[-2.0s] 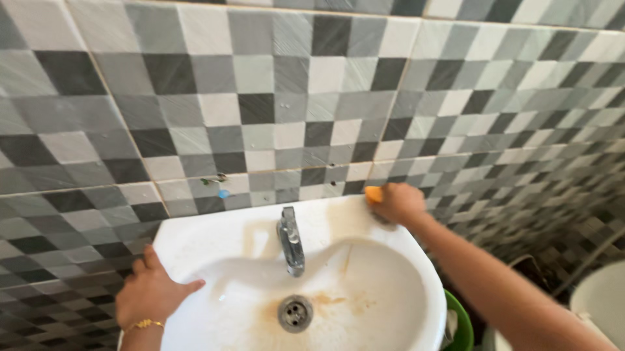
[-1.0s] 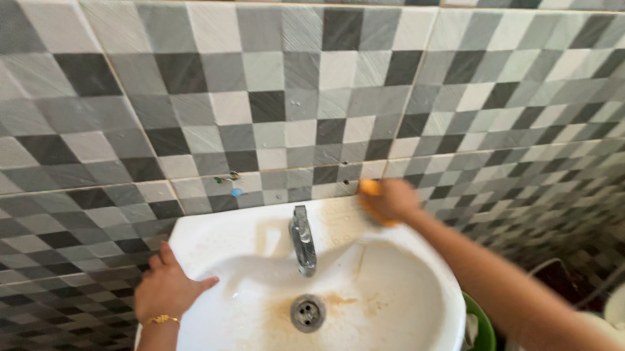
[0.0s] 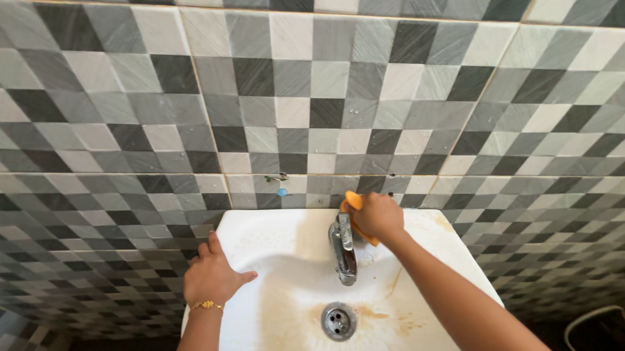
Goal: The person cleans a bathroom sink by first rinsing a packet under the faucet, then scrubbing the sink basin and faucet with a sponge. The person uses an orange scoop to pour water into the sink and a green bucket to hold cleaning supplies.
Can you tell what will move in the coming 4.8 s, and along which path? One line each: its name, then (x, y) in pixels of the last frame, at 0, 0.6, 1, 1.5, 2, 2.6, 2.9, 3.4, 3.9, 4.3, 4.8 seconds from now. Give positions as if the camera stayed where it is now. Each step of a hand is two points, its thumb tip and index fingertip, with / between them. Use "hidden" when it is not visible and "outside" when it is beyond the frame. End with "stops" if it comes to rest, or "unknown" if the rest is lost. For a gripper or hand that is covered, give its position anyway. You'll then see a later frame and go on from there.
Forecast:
orange scrub brush: (356, 214) (342, 224) (234, 197) (299, 214) (336, 251) (407, 277) (326, 297) (298, 293) (400, 284) (288, 273) (340, 281)
left hand: (257, 278)/(208, 234) (255, 279)/(208, 234) (256, 275)/(209, 230) (255, 274)/(209, 232) (256, 274)/(211, 231) (255, 274)/(209, 231) (258, 276)/(213, 233) (263, 258)/(214, 235) (262, 253)/(215, 234) (243, 242)/(218, 232) (239, 238)/(216, 230)
right hand: (346, 204)/(370, 215) (328, 221)/(351, 221) (232, 212)/(247, 199) (284, 216)/(287, 213) (300, 246)/(303, 241) (418, 296)/(400, 284) (336, 319)/(329, 307) (304, 309)/(294, 293) (390, 302)/(385, 288) (291, 293)/(284, 278) (345, 302)/(334, 286)

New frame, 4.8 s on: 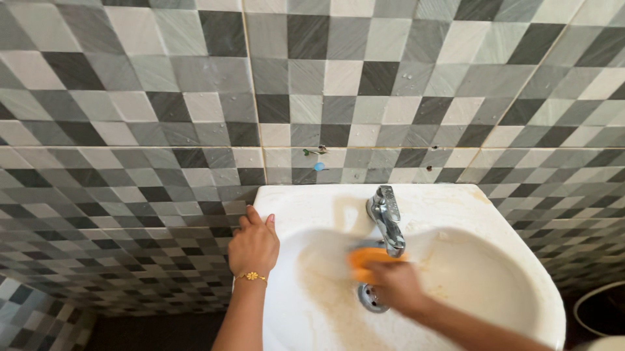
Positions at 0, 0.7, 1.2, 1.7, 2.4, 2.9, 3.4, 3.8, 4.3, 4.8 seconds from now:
orange scrub brush: (371, 260) (450, 257) (317, 271) (382, 296) (381, 344) (327, 276) (310, 271) (472, 274) outside (295, 319)
right hand: (377, 281)/(365, 265) (447, 276)/(448, 262) (314, 284)/(324, 273) (385, 305)/(387, 297) (368, 348)/(392, 336) (321, 291)/(336, 288) (297, 281)/(317, 281) (453, 285)/(460, 288) outside/(378, 347) (283, 320)/(308, 322)

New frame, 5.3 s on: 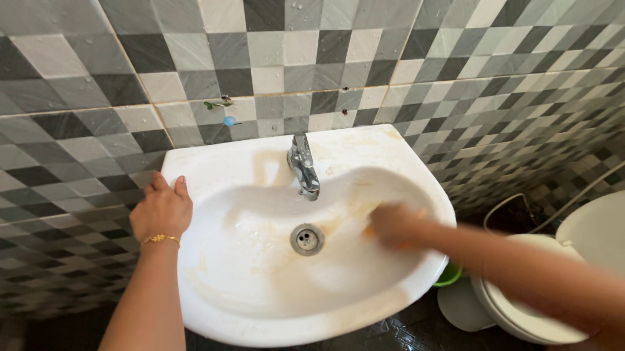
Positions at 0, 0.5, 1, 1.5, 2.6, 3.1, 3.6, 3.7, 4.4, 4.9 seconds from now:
orange scrub brush: (389, 226) (352, 267) (314, 224) (335, 214) (364, 194) (390, 200) (202, 248) (214, 224) (243, 204) (239, 204)
left hand: (181, 179)/(155, 175) (173, 185)/(145, 181) (175, 183)/(146, 179) (172, 180)/(141, 176) (169, 185)/(141, 183) (173, 185)/(144, 183) (183, 188)/(166, 180) (180, 189)/(166, 181) (207, 190)/(166, 190) (209, 192)/(167, 195)
right hand: (384, 238)/(389, 232) (334, 280)/(345, 266) (329, 239)/(325, 237) (343, 231)/(338, 227) (363, 216)/(364, 212) (373, 218)/(374, 217) (196, 233)/(204, 245) (213, 204)/(215, 217) (255, 185)/(256, 192) (245, 185)/(251, 193)

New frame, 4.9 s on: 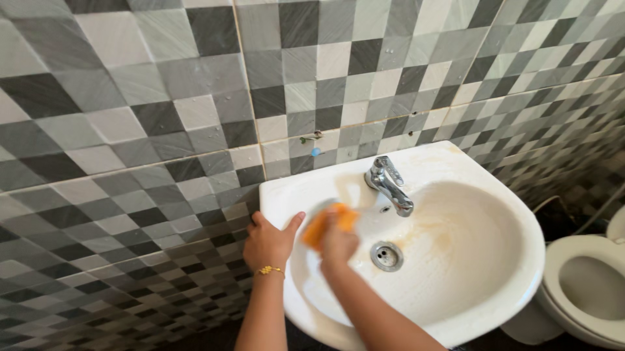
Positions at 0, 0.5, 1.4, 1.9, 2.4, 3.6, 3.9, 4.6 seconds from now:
orange scrub brush: (324, 225) (354, 297) (376, 244) (438, 238) (387, 306) (417, 226) (332, 232) (363, 231)
left hand: (304, 215)/(262, 222) (296, 210)/(258, 221) (313, 220)/(253, 198) (311, 219)/(251, 198) (311, 219)/(250, 197) (313, 218)/(252, 198) (308, 211)/(253, 199) (304, 211)/(248, 201)
right hand: (330, 207)/(333, 215) (338, 296)/(349, 292) (371, 229)/(377, 247) (435, 247)/(440, 238) (373, 316)/(397, 297) (421, 240)/(412, 227) (340, 251)/(334, 247) (372, 248)/(366, 242)

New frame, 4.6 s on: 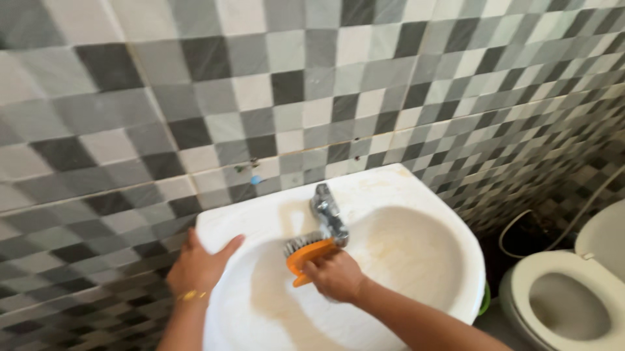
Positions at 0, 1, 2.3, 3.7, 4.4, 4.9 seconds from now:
orange scrub brush: (310, 257) (338, 201) (422, 206) (343, 178) (252, 210) (194, 248)
left hand: (242, 241)/(186, 232) (253, 248)/(179, 239) (254, 249)/(181, 240) (255, 248)/(184, 241) (251, 265)/(189, 239) (216, 276)/(198, 251)
right hand: (319, 274)/(313, 269) (325, 193)/(343, 189) (418, 218)/(423, 205) (330, 188)/(347, 178) (260, 223)/(259, 221) (205, 262)/(213, 251)

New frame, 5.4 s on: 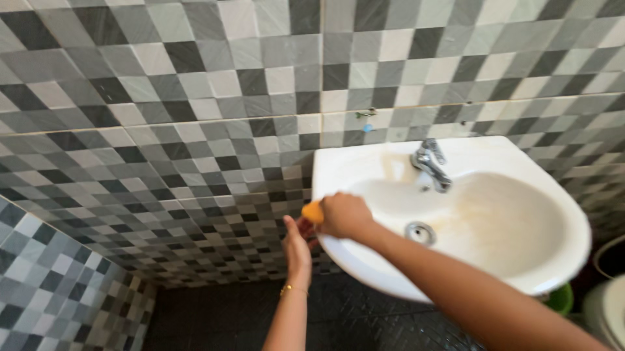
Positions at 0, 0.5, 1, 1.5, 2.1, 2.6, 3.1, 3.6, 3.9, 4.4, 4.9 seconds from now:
orange scrub brush: (314, 213) (490, 259) (470, 284) (533, 263) (540, 163) (542, 192) (509, 174) (500, 169) (482, 216) (525, 206) (554, 201)
left hand: (287, 218)/(306, 216) (364, 246)/(331, 232) (397, 269)/(378, 251) (484, 265)/(469, 282) (549, 232)/(533, 240) (566, 220)/(546, 236) (564, 216)/(537, 236) (558, 204)/(532, 227) (552, 206)/(526, 227) (551, 179)/(522, 179) (553, 204)/(515, 210)
right hand: (321, 230)/(332, 214) (495, 274)/(501, 269) (466, 305)/(477, 301) (532, 279)/(547, 278) (539, 172)/(541, 168) (542, 200)/(531, 198) (510, 171)/(503, 175) (503, 167)/(493, 167) (479, 222)/(481, 225) (524, 213)/(517, 205) (549, 212)/(545, 200)

